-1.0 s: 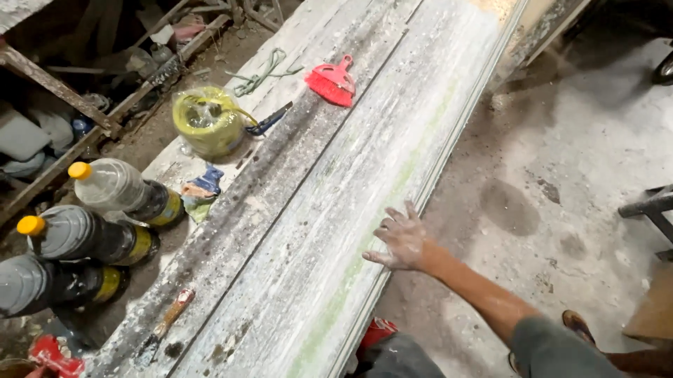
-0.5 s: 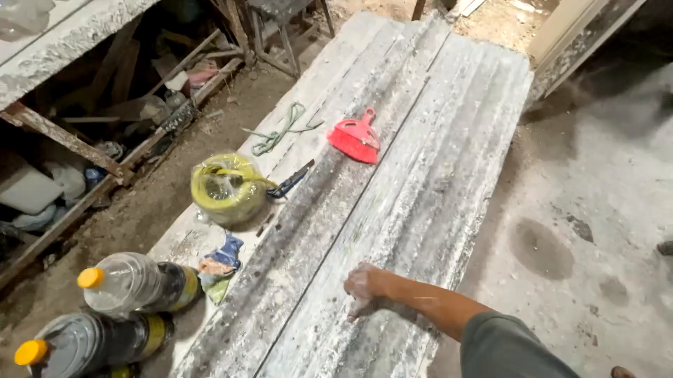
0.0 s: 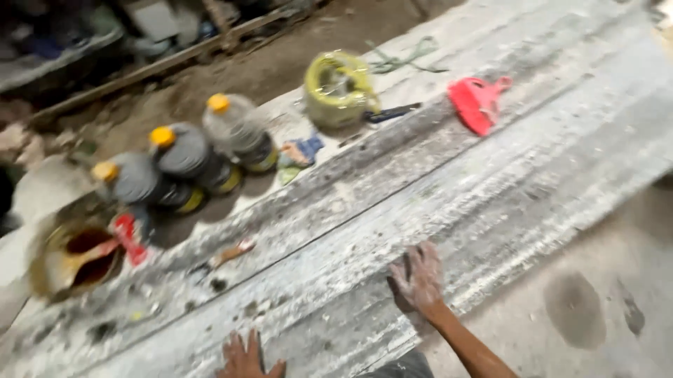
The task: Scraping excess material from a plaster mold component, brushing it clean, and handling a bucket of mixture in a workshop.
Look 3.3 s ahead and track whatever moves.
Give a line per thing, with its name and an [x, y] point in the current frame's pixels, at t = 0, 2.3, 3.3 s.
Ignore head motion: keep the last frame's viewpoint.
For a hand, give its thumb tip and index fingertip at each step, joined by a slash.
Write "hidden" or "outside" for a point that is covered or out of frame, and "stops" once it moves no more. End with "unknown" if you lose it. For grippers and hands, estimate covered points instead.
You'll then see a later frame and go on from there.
long gray ridged plaster mold: [421, 262] outside outside
left hand: [283, 362]/[252, 332] outside outside
right hand: [390, 267]/[412, 245] outside outside

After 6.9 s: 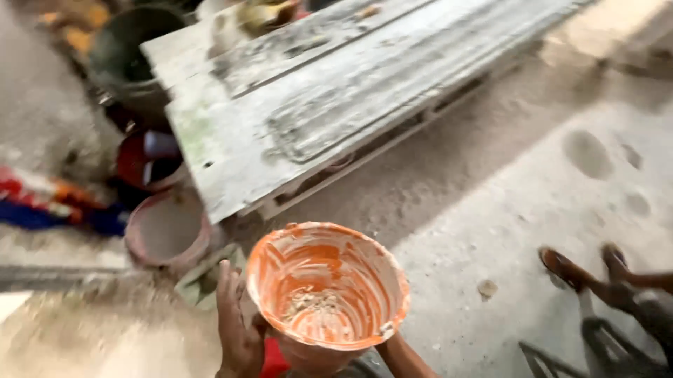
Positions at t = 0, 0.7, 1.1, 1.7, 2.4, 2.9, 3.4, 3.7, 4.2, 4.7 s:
orange plastic bucket: [328, 292] [178, 285] [201, 301] [108, 220] [123, 249] [199, 258] [159, 237] [204, 261] [227, 163] [200, 137]
left hand: [262, 317]/[219, 285] [139, 285]/[150, 289] [157, 308]/[180, 316] [83, 257]/[110, 245] [145, 248]/[153, 258] [202, 268]/[195, 240] [215, 264]/[209, 250] [219, 301]/[230, 281] [189, 297]/[164, 268] [176, 290]/[155, 269]
right hand: [369, 289]/[350, 301] [212, 261]/[208, 308] [237, 269]/[239, 306] [88, 258]/[88, 216] [194, 195]/[175, 172] [235, 240]/[253, 231] [216, 220]/[211, 204] [256, 264]/[252, 268] [259, 185]/[257, 187] [225, 183]/[231, 174]

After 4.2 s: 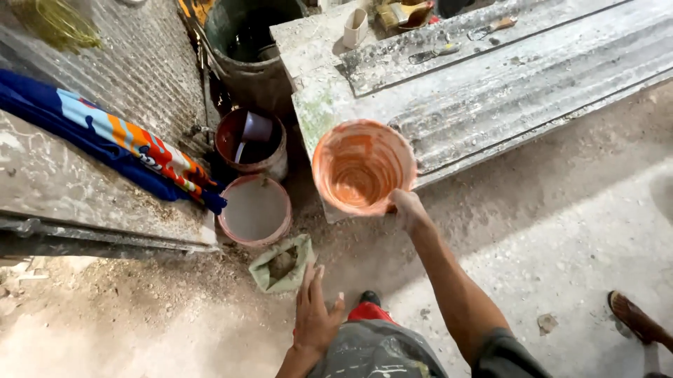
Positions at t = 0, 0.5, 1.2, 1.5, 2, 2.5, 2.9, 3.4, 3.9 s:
orange plastic bucket: [364, 168] [355, 142] [358, 143] [345, 192] [343, 169] [333, 135] [322, 161] [332, 137] [364, 129]
scraper with yellow-gray handle: [434, 54] [434, 54] [434, 54] [434, 54] [434, 54] [434, 54] [434, 54] [429, 57] [387, 167]
left hand: [341, 300]/[322, 268] [316, 287]/[296, 263] [278, 242]/[257, 221] [278, 247]/[258, 226] [290, 232]/[275, 213] [314, 173]/[322, 168] [330, 185]/[334, 187] [347, 167]/[347, 168] [354, 153]/[344, 125]
right hand: [395, 195]/[388, 196] [375, 191]/[376, 182] [371, 194]/[386, 183] [378, 223]/[382, 205] [385, 190]/[396, 177] [383, 132]/[377, 156] [436, 59]/[439, 48] [436, 77]/[444, 75] [393, 182]/[396, 180]

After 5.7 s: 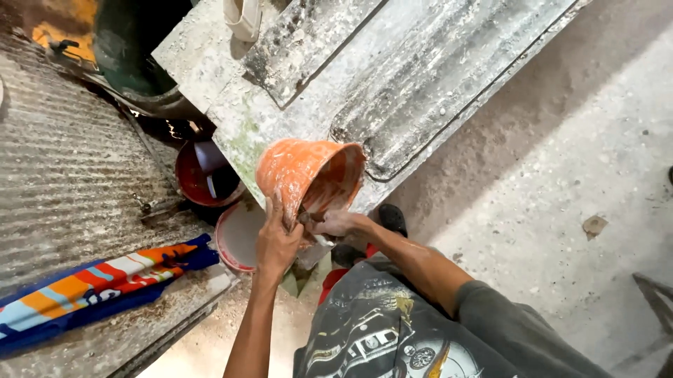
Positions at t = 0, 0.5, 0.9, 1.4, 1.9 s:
scraper with yellow-gray handle: [311, 227] [342, 181] [316, 204] [334, 190] [319, 213]
left hand: [301, 228]/[278, 190] [299, 230]/[275, 195] [299, 233]/[272, 200] stops
right hand: [316, 220]/[323, 223] [341, 202]/[343, 198] [325, 219]/[326, 215] [342, 219]/[342, 203] [331, 218]/[332, 213]

